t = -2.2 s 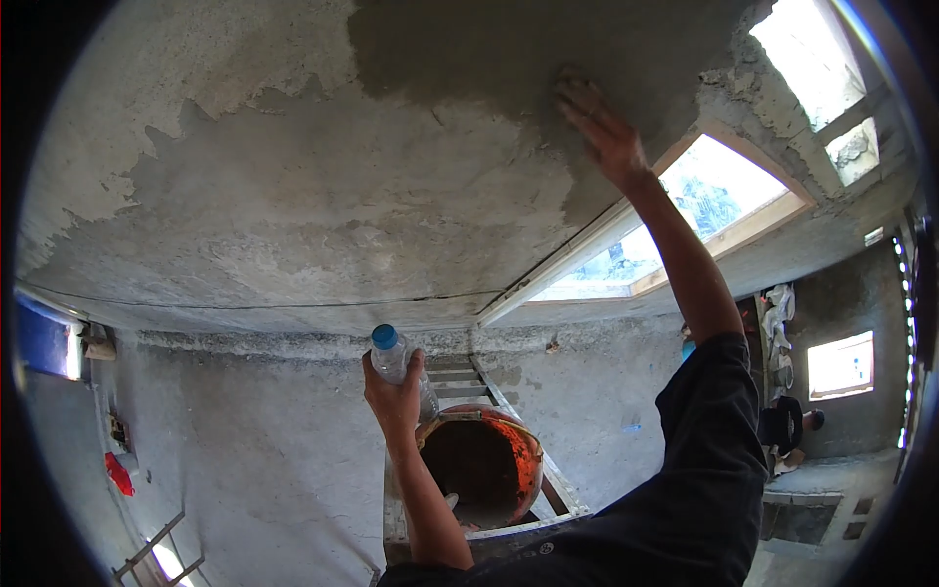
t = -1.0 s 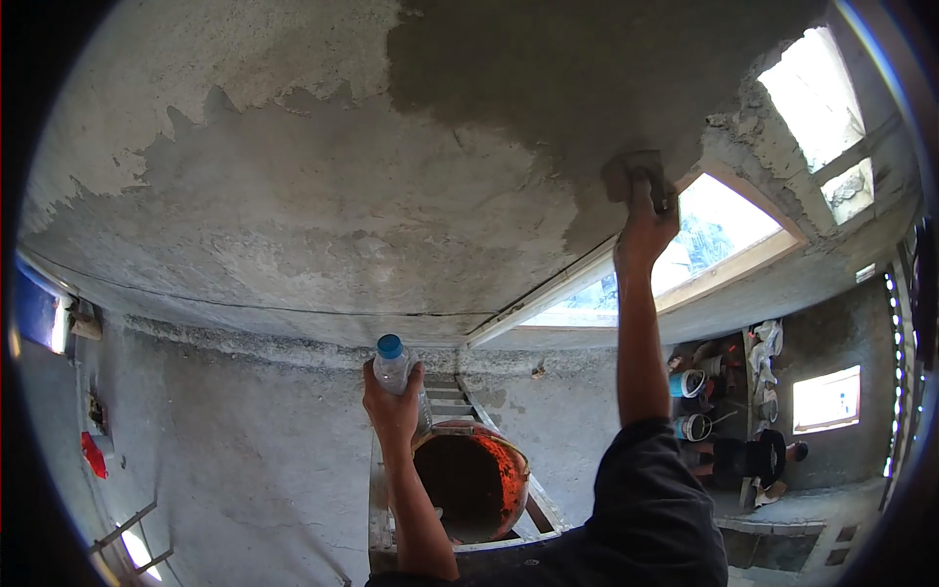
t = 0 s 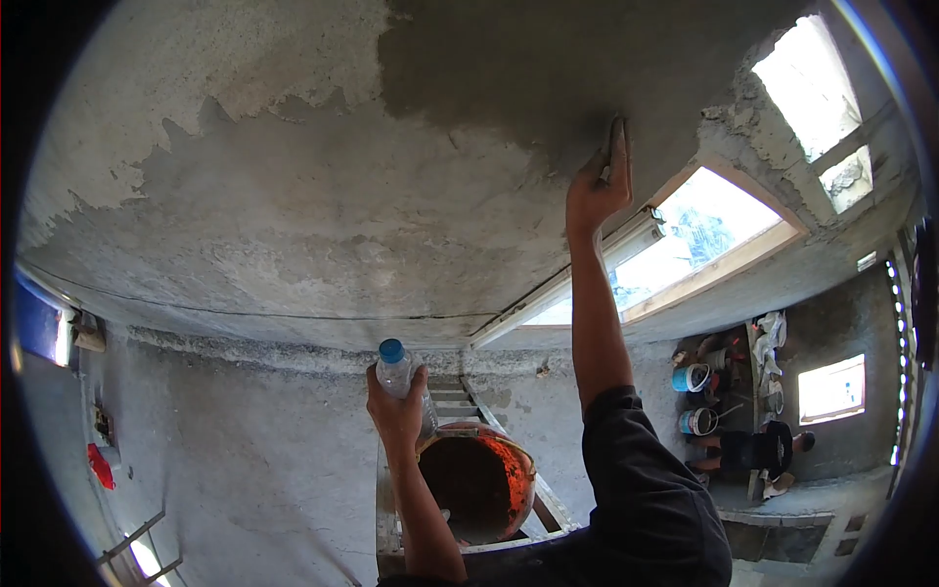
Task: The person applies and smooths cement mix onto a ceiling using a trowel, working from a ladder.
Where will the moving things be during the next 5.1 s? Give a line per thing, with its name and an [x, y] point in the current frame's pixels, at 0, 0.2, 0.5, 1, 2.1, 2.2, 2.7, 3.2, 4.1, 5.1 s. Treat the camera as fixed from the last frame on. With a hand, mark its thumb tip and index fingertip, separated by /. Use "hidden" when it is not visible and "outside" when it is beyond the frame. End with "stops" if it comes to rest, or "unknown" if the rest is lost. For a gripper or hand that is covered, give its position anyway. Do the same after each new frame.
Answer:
flat cement-covered smoothing pad: [609, 142] [511, 196] [604, 145] [642, 157] [574, 229] [566, 255] [557, 308] [634, 206] [548, 210] [553, 212]
right hand: [593, 165]/[610, 128] [530, 215]/[519, 181] [595, 162]/[602, 128] [627, 171]/[633, 141] [588, 228]/[585, 214] [583, 245]/[576, 235] [565, 300]/[559, 295] [626, 216]/[637, 197] [560, 233]/[548, 205] [567, 233]/[548, 218]

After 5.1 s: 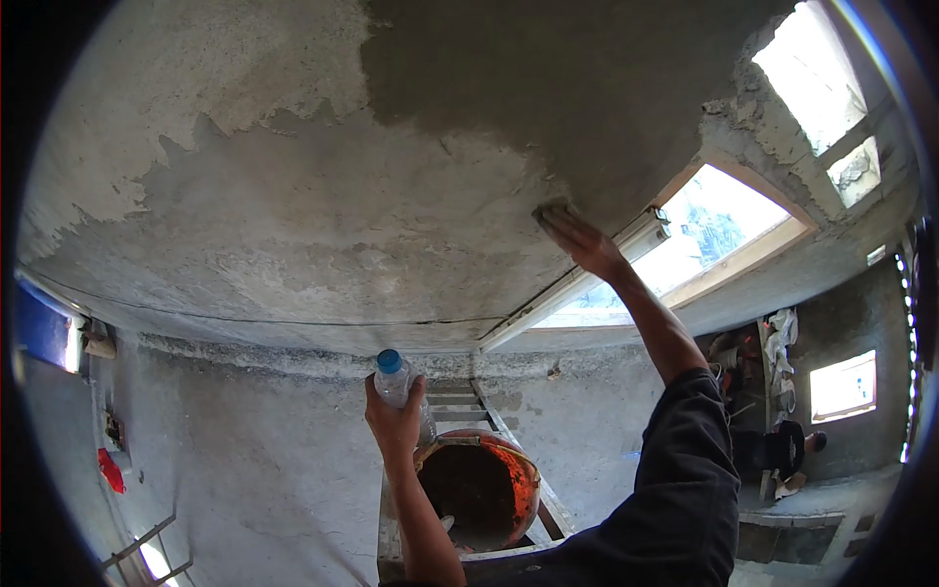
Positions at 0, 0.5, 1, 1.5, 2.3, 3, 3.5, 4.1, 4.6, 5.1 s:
clear plastic bottle with blue cap: [393, 383] [394, 383] [392, 382] [395, 383] [395, 382] [410, 380] [418, 429] [495, 508] [560, 475] [534, 410]
flat cement-covered smoothing pad: [553, 216] [558, 223] [551, 224] [548, 236] [619, 169] [608, 461] [608, 478] [534, 452] [581, 445] [634, 432]
left hand: [419, 379]/[388, 374] [421, 378]/[390, 375] [421, 379]/[390, 374] [421, 379]/[391, 374] [421, 379]/[388, 373] [434, 375]/[403, 370] [460, 418]/[420, 406] [508, 527]/[473, 485] [546, 491]/[551, 464] [547, 426]/[524, 396]
right hand: [569, 236]/[549, 221] [578, 243]/[556, 219] [570, 246]/[548, 216] [572, 253]/[542, 229] [610, 219]/[608, 182] [613, 455]/[610, 443] [613, 477]/[613, 471] [543, 454]/[528, 445] [591, 440]/[579, 436] [625, 437]/[625, 432]

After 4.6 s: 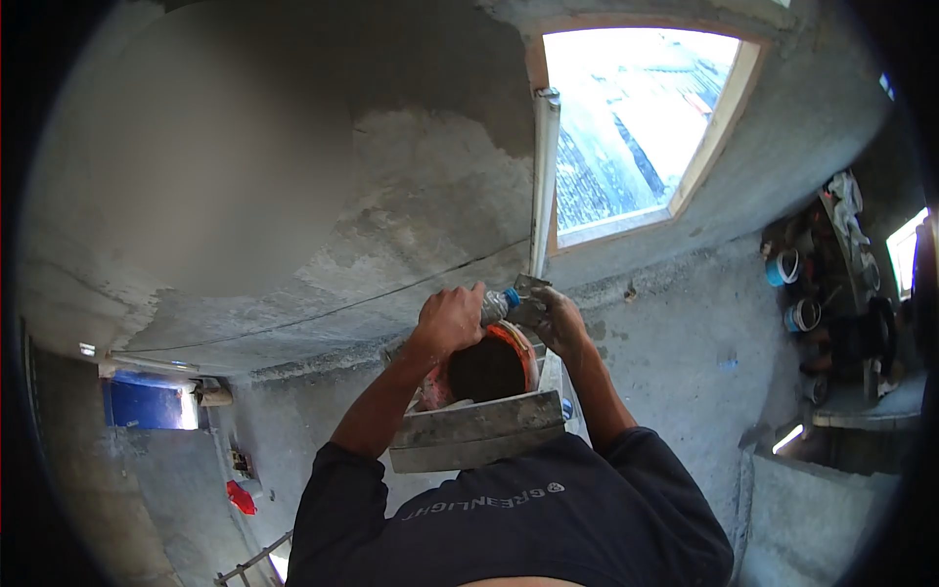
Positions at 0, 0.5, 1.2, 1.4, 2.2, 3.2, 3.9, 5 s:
clear plastic bottle with blue cap: [484, 310] [436, 254] [358, 279] [357, 278] [367, 273] [371, 270] stops
flat cement-covered smoothing pad: [530, 296] [647, 304] [512, 240] [461, 186] [388, 101] [392, 87] [384, 77] [398, 102]
left hand: [474, 325]/[473, 300] [451, 265]/[427, 247] [369, 267]/[355, 276] [366, 266]/[354, 275] [376, 263]/[365, 271] [379, 261]/[368, 271] stops
right hand: [537, 290]/[526, 288] [638, 310]/[638, 305] [510, 245]/[513, 238] [460, 186]/[459, 173] [397, 114]/[371, 101] [401, 102]/[374, 86] [404, 91]/[378, 89] [419, 122]/[389, 115]

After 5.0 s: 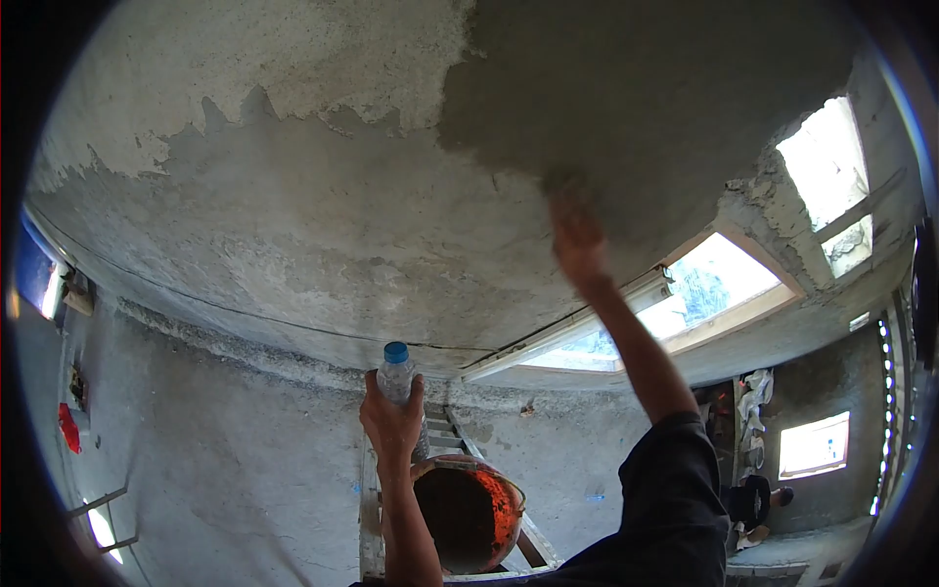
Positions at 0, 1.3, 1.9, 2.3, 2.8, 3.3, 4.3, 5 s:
flat cement-covered smoothing pad: [565, 188] [527, 360] [557, 267] [614, 231] [643, 229] [648, 244] [536, 337] [524, 391]
right hand: [564, 229]/[548, 196] [532, 347]/[521, 338] [559, 282]/[566, 251] [598, 253]/[617, 228] [630, 250]/[649, 227] [641, 253]/[654, 232] [542, 337]/[542, 325] [535, 382]/[523, 380]

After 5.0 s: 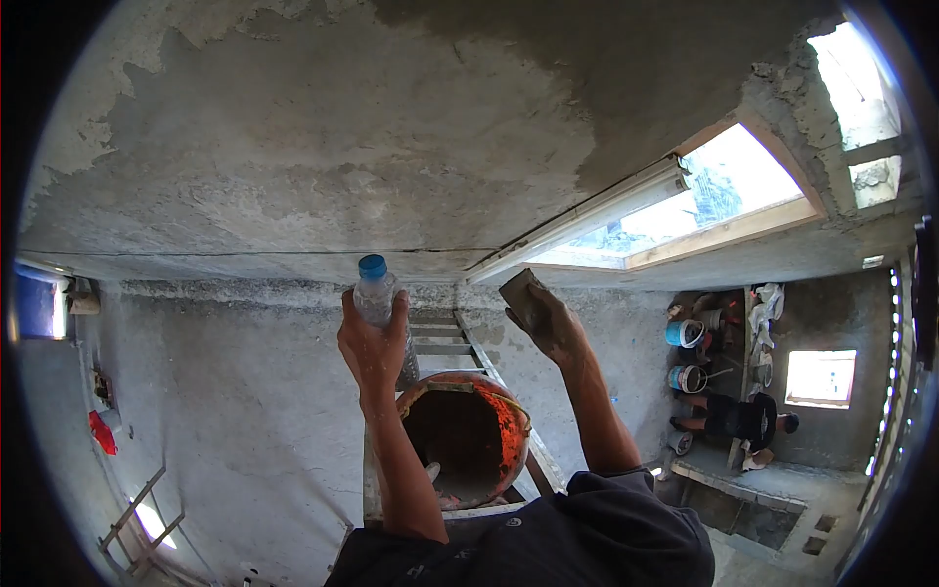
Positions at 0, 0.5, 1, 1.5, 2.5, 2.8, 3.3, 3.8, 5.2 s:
flat cement-covered smoothing pad: [522, 296] [523, 302] [660, 163] [574, 146] [582, 162] [606, 99] [616, 102] [628, 104] [638, 201]
right hand: [534, 286]/[521, 283] [527, 292]/[519, 291] [658, 172]/[662, 153] [585, 165]/[576, 138] [598, 176]/[583, 151] [615, 137]/[599, 113] [630, 134]/[605, 115] [644, 141]/[618, 121] [641, 209]/[622, 194]

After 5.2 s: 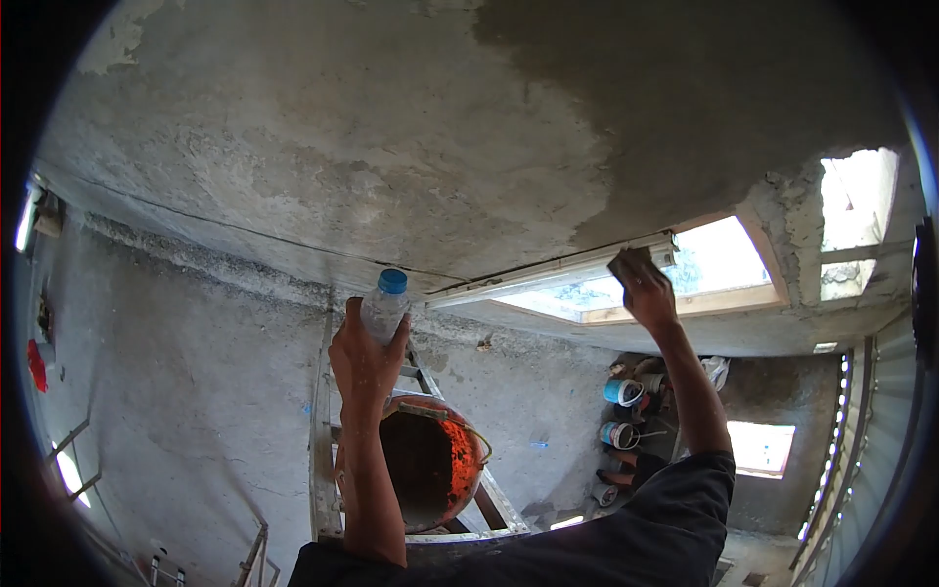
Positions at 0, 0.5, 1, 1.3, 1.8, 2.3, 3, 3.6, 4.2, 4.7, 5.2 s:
flat cement-covered smoothing pad: [632, 267] [642, 227] [652, 235] [636, 228] [634, 224] [621, 238] [620, 229] stops
right hand: [632, 274]/[620, 258] [645, 244]/[629, 223] [651, 235]/[661, 196] [635, 228]/[656, 184] [633, 225]/[653, 183] [627, 236]/[635, 199] [619, 228]/[644, 191] [621, 230]/[643, 194] [625, 224]/[647, 191] [625, 226]/[641, 195] [623, 228]/[640, 196]

